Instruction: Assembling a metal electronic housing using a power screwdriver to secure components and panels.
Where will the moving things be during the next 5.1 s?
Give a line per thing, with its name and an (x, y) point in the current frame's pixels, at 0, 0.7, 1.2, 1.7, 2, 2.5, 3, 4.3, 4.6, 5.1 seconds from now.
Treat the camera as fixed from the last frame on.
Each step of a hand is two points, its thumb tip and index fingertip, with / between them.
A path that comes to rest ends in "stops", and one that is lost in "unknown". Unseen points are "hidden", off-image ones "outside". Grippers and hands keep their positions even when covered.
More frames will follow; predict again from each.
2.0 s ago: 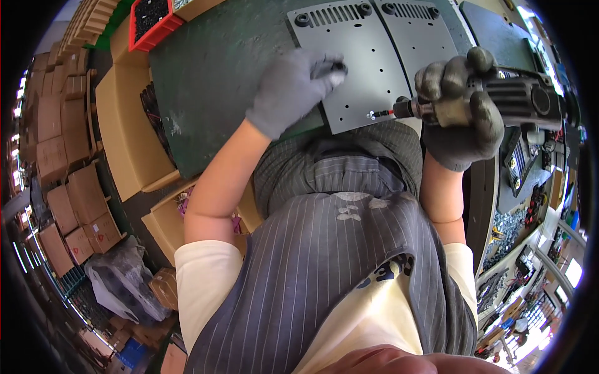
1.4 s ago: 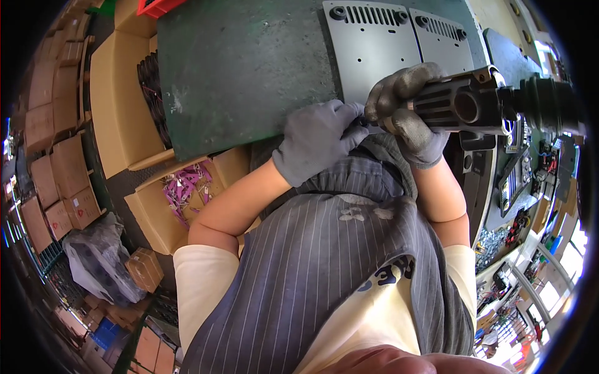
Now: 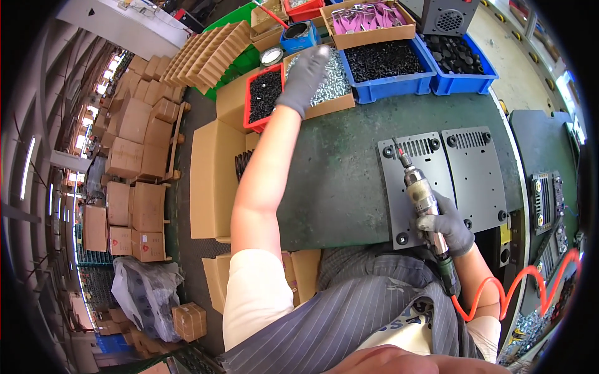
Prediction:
pneumatic screwdriver: (424, 203) (418, 203) (419, 206) (447, 217) (517, 289) (510, 281) (516, 267) (519, 261) (524, 259) (524, 258)
metal housing with red switches: (447, 16) (447, 16) (447, 16) (447, 16) (447, 16) (447, 16) (447, 16) (447, 16) (447, 16) (446, 4)
pair of pink metal brackets: hidden hidden hidden hidden hidden hidden hidden (435, 9) (535, 135) (537, 145)
left hand: (328, 50)/(325, 55) (264, 104)/(261, 98) (251, 89)/(256, 89) (258, 89)/(267, 88) (298, 127)/(310, 116) (294, 119)/(300, 106) (264, 80)/(257, 72) outside (540, 133)/(531, 124) outside
right hand: (423, 224)/(415, 197) (423, 229)/(412, 209) (417, 227)/(410, 211) (431, 246)/(427, 216) (501, 303)/(503, 291) (514, 281)/(509, 284) (526, 250)/(512, 257) (518, 262)/(508, 262) (524, 260)/(508, 265) (520, 262)/(506, 268)

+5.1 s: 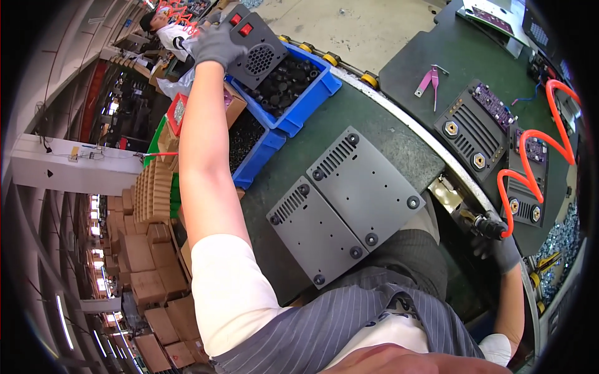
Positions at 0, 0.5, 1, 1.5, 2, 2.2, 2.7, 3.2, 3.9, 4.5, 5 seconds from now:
grey L-shaped metal housing: (314, 232) (314, 232) (314, 232) (314, 232) (314, 232) (324, 239) (322, 242) (323, 234) stops
metal housing with red switches: (251, 47) outside (489, 34) (505, 57) (459, 24) (459, 24) hidden hidden hidden hidden hidden
dark green pallet with panels: (482, 103) (482, 103) (482, 103) (506, 131) (460, 86) (425, 61) (348, 17) hidden hidden hidden hidden
left hand: (242, 40)/(226, 21) (263, 9)/outside (492, 4)/outside (518, 52)/(518, 34) (347, 160)/(347, 138) (295, 212)/(288, 195) (295, 243)/(275, 234) (330, 290)/(303, 265) (333, 306)/(329, 301) (200, 212)/(194, 207) (199, 208)/(198, 206)
right hand: (492, 213)/(480, 227) (491, 218)/(477, 226) (552, 245)/(555, 237) (545, 221)/(542, 219) (523, 182)/(516, 182) (487, 128)/(486, 134) (386, 83)/(375, 82) unknown

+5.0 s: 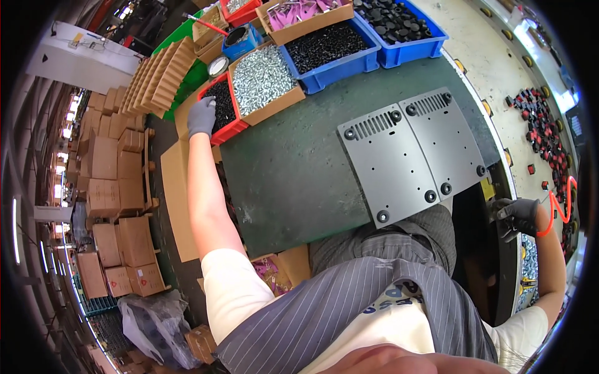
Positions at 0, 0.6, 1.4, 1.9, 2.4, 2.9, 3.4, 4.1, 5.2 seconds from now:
pneumatic screwdriver: (510, 220) (531, 237) (508, 223) (481, 259) (480, 264) (464, 257) (464, 252) (451, 256) (467, 252)
grey L-shaped metal housing: (389, 165) (389, 165) (389, 165) (389, 165) (389, 165) (389, 165) (389, 165) (389, 165) (369, 160)
left hand: (218, 102)/(216, 100) (215, 99)/(217, 100) (404, 149)/(416, 149) (442, 172)/(453, 180) (432, 172)/(438, 160) (377, 149)/(393, 140) (370, 147)/(379, 137) (389, 179)/(405, 183) (370, 231)/(357, 222)
right hand: (500, 215)/(495, 211) (528, 247)/(522, 223) (497, 249)/(487, 216) (463, 286)/(452, 244) (460, 289)/(462, 247) (447, 276)/(447, 242) (447, 271)/(452, 235) (433, 281)/(428, 237) (454, 273)/(439, 232)

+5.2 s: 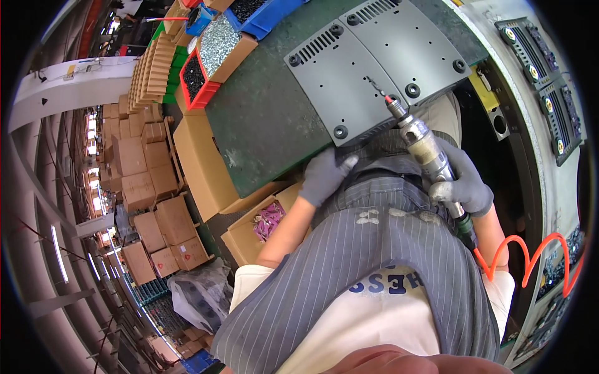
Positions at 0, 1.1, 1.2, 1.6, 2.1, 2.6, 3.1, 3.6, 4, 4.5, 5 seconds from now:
pneumatic screwdriver: (430, 156) (414, 123) (412, 123) (408, 122) (531, 186) (528, 119) stops
grey L-shaped metal housing: (343, 86) (330, 76) (331, 76) (332, 72) (319, 78) (309, 75) (287, 90) (307, 80) stops
grey L-shaped metal housing: (404, 47) (404, 47) (404, 47) (404, 47) (404, 47) (404, 47) (409, 38) (387, 12) (359, 12) (387, 32) (382, 31)
left hand: (354, 158)/(343, 152) (337, 82)/(315, 66) (335, 82)/(317, 66) (334, 81)/(315, 64) (280, 133)/(281, 114) (285, 126)/(281, 121) (250, 136)/(232, 122) (321, 133)/(316, 120) (261, 42)/(268, 29) outside outside
right hand: (436, 195)/(418, 145) (433, 169)/(414, 116) (432, 171)/(413, 119) (420, 165)/(409, 113) (524, 188)/(522, 186) (522, 147)/(510, 144) (412, 125)/(403, 123) (454, 38)/(453, 38) (469, 52)/(468, 37) (475, 73)/(468, 73) (471, 78)/(464, 77)

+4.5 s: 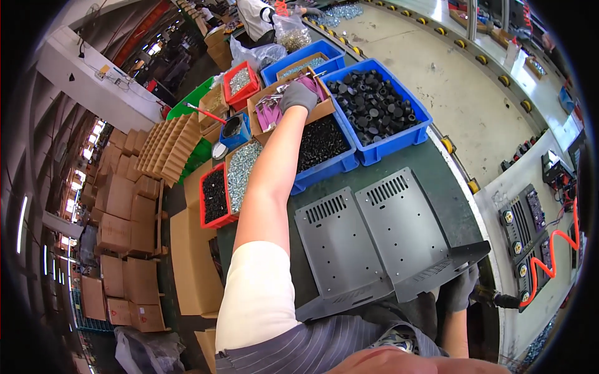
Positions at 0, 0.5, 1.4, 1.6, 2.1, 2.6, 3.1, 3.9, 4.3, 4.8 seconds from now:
grey L-shaped metal housing: (409, 236) (405, 235) (422, 254) stops
pink metal bracket: hidden (298, 84) (519, 153) (528, 173) (520, 218) (524, 234) hidden hidden hidden hidden
pink metal bracket: hidden (303, 85) (504, 156) (511, 180) (508, 209) (505, 222) (502, 234) (506, 237) stops
left hand: (312, 88)/(303, 90) (319, 99)/(313, 98) (505, 153)/(501, 143) (516, 175)/(518, 160) (513, 202)/(512, 190) (527, 232)/(529, 219) (526, 228)/(527, 216) (534, 226)/(531, 216) (529, 223)/(524, 214) (526, 221)/(519, 214)
right hand: (466, 258)/(460, 253) (462, 260)/(456, 257) (525, 355)/(526, 352) (521, 343)/(528, 343) (534, 346)/(534, 343) unknown

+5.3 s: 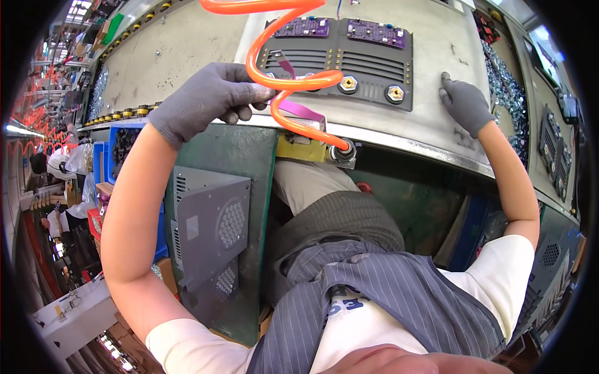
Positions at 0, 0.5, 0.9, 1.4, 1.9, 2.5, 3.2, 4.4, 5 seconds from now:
pink metal bracket: (299, 111) hidden hidden hidden hidden (278, 77) (273, 81) (274, 73) (274, 73)
left hand: (271, 84)/(268, 91) (257, 71)/(263, 72) (272, 44)/(285, 52) (279, 46)/(288, 59) (259, 67)/(246, 75) (275, 48)/(265, 51) (265, 47)/(259, 48) (211, 140)/(201, 103) (208, 199)/(202, 174)
right hand: (447, 88)/(450, 82) (391, 48)/(377, 40) (358, 50)/(341, 46) (315, 63)/(303, 58) (315, 64)/(301, 63) (304, 67)/(301, 62) (316, 55)/(320, 50) (299, 82)/(313, 77) (427, 42)/(439, 26)

